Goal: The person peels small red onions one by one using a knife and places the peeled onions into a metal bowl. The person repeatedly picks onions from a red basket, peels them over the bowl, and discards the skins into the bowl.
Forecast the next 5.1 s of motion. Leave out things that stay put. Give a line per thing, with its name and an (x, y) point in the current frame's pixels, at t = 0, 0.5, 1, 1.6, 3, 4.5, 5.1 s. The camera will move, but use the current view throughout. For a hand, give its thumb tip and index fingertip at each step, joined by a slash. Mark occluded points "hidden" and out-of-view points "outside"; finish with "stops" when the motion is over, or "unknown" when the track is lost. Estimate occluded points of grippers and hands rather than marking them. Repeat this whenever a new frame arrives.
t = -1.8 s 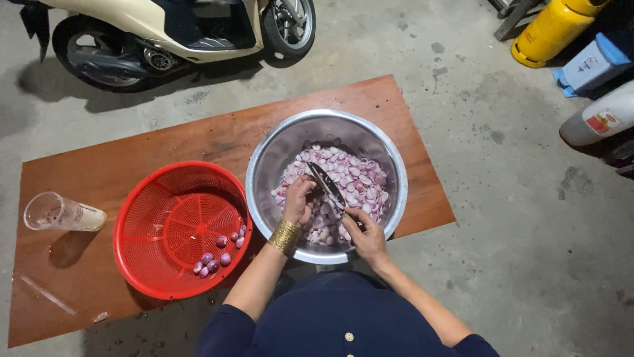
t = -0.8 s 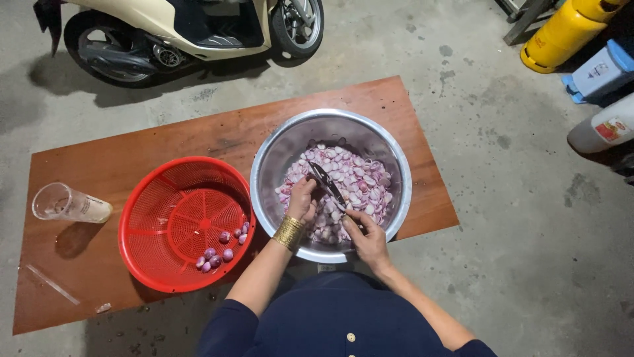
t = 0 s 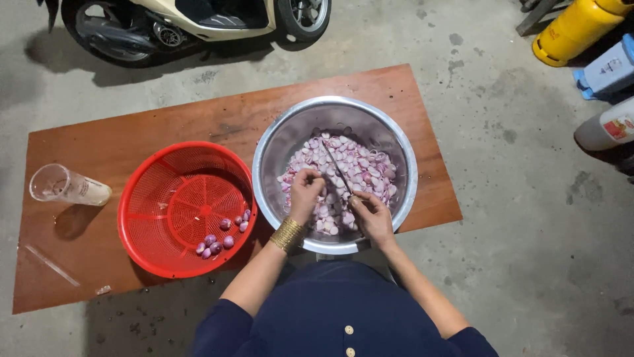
dark-bladed knife: (340, 173) (331, 173) (330, 174) (328, 178) (335, 175) (325, 180) (333, 171)
small red onion: (226, 223) (226, 223) (226, 223) (226, 223) (226, 223) (301, 169) (318, 183)
left hand: (324, 181)/(322, 175) (331, 181)/(330, 174) (325, 177)/(321, 172) (319, 172)/(316, 167) (324, 196)/(318, 189) (309, 168)/(307, 160) (325, 184)/(320, 171)
right hand: (354, 200)/(356, 191) (347, 202)/(348, 195) (347, 204)/(348, 197) (346, 210)/(347, 202) (349, 209)/(357, 193) (344, 219)/(349, 203) (351, 209)/(354, 196)

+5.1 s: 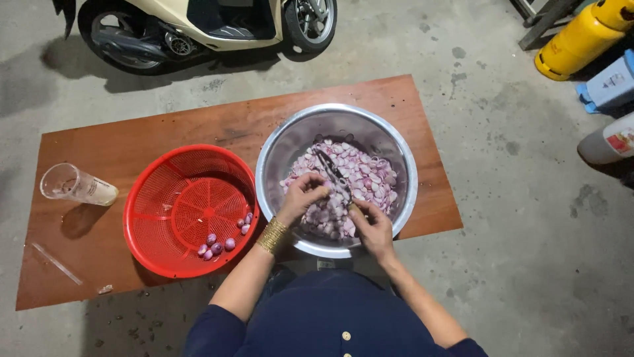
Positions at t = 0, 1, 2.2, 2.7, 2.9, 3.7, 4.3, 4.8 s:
small red onion: (321, 186) (320, 183) (319, 180) (310, 179) (314, 180) stops
left hand: (327, 189)/(323, 176) (326, 185)/(322, 176) (323, 177)/(322, 175) (314, 173)/(314, 172) (318, 176)/(315, 176) (327, 180)/(324, 174) stops

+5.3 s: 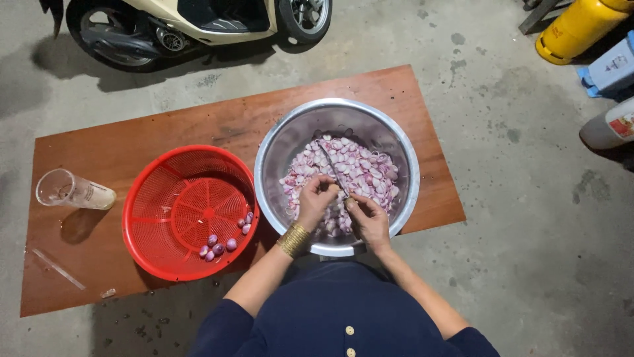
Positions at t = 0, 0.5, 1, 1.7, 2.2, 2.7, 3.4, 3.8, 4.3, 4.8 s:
dark-bladed knife: (335, 173) (349, 169) (345, 167) (343, 170) (330, 179) (335, 178) (346, 170) (339, 175) (331, 168) (334, 176)
small red onion: (212, 239) (212, 239) (212, 239) (212, 239) (230, 221) (251, 199) (296, 187) (308, 182) (322, 181) (311, 180)
left hand: (335, 185)/(332, 179) (286, 177)/(292, 168) (172, 230)/(182, 236) (142, 255)/(148, 226) (230, 228)/(218, 227) (247, 202)/(250, 189) (302, 189)/(294, 182) (307, 186)/(302, 177) (324, 182)/(316, 174) (316, 180)/(309, 175)
right hand: (349, 203)/(352, 196) (357, 208)/(365, 190) (356, 190)/(358, 188) (363, 194)/(364, 192) (352, 205)/(352, 197) (364, 197)/(354, 195) (377, 189)/(367, 189) (369, 204)/(365, 191) (361, 198)/(358, 185) (357, 203)/(355, 191)

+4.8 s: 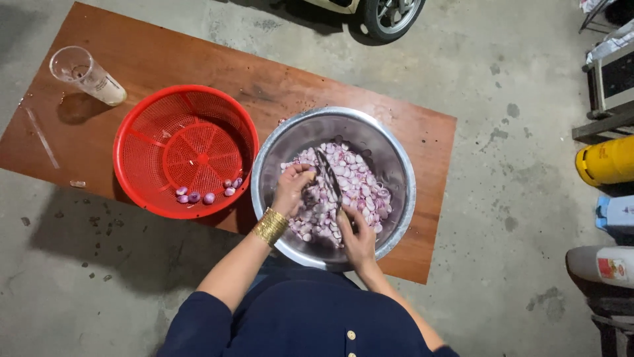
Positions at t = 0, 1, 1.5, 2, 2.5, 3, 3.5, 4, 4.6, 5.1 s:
dark-bladed knife: (332, 180) (334, 182) (332, 195) (337, 180) (335, 181) (333, 186) (332, 190) (333, 183) (332, 187) (340, 176)
small red onion: (310, 172) (309, 177) (308, 176) (316, 178) (315, 178) (309, 175) (308, 177) (309, 176) (307, 175) (324, 177)
left hand: (314, 174)/(311, 166) (316, 178)/(314, 170) (312, 177)/(313, 168) (321, 181)/(319, 173) (320, 181)/(320, 173) (316, 176)/(317, 166) (308, 173)/(310, 166) (315, 177)/(315, 168) (310, 169)/(310, 166) (326, 178)/(324, 172)
right hand: (340, 215)/(344, 203) (344, 221)/(348, 207) (341, 237)/(345, 222) (346, 218)/(350, 206) (343, 221)/(347, 207) (342, 227)/(348, 212) (342, 232)/(346, 218) (342, 223)/(346, 210) (342, 228)/(347, 214) (346, 219)/(350, 207)

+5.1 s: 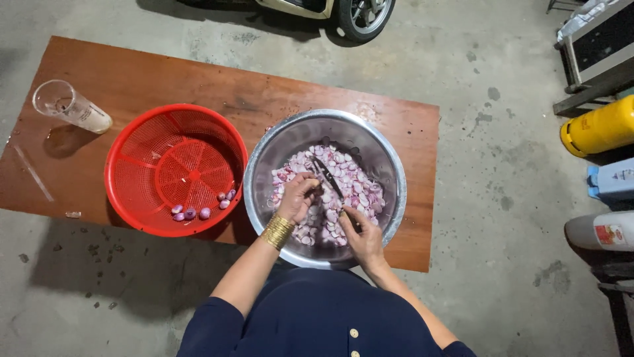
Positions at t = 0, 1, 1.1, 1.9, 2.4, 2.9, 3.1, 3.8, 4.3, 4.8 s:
dark-bladed knife: (330, 179) (328, 186) (330, 185) (326, 186) (325, 183) (324, 180) (326, 182) (349, 177) (341, 197) (331, 197)
small red onion: (176, 209) (176, 209) (176, 209) (176, 209) (176, 209) (176, 209) (176, 209) (176, 209) (203, 191) (232, 171)
left hand: (317, 182)/(314, 177) (311, 182)/(309, 177) (314, 183)/(312, 179) (316, 184)/(315, 181) (318, 188)/(316, 184) (315, 186)/(316, 184) (320, 189)/(322, 185) (321, 217)/(317, 215) (175, 207)/(176, 212) (237, 173)/(236, 169)
right hand: (340, 221)/(343, 208) (342, 225)/(344, 212) (343, 223)/(346, 211) (341, 223)/(344, 210) (340, 220)/(342, 208) (337, 215)/(342, 201) (346, 220)/(358, 193) (364, 217)/(377, 188) (358, 223)/(362, 217) (351, 227)/(353, 219)

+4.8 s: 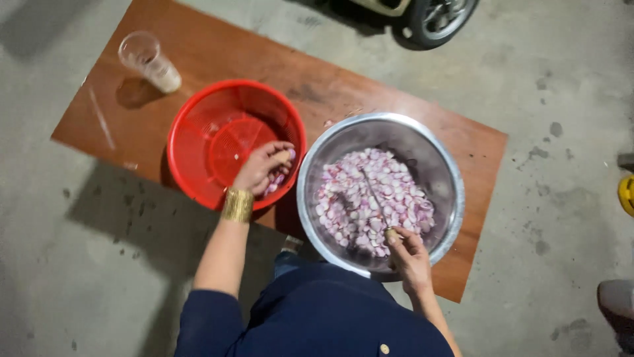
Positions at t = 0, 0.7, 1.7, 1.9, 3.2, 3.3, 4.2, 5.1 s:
dark-bladed knife: (377, 201) (379, 202) (390, 180) (378, 188) (383, 184) stops
small red onion: (289, 155) (359, 182) (379, 187) (357, 172) (367, 179) stops
left hand: (290, 156)/(289, 152) (358, 181)/(359, 174) (371, 177)/(371, 178) (362, 168)/(364, 168) (365, 173)/(363, 173) (369, 176)/(367, 175) stops
right hand: (393, 237)/(395, 228) (386, 244)/(394, 229) (389, 220)/(394, 211) (383, 223)/(389, 214) (386, 220)/(391, 211) (391, 216)/(395, 208) (387, 224)/(393, 215) (391, 222)/(397, 211)

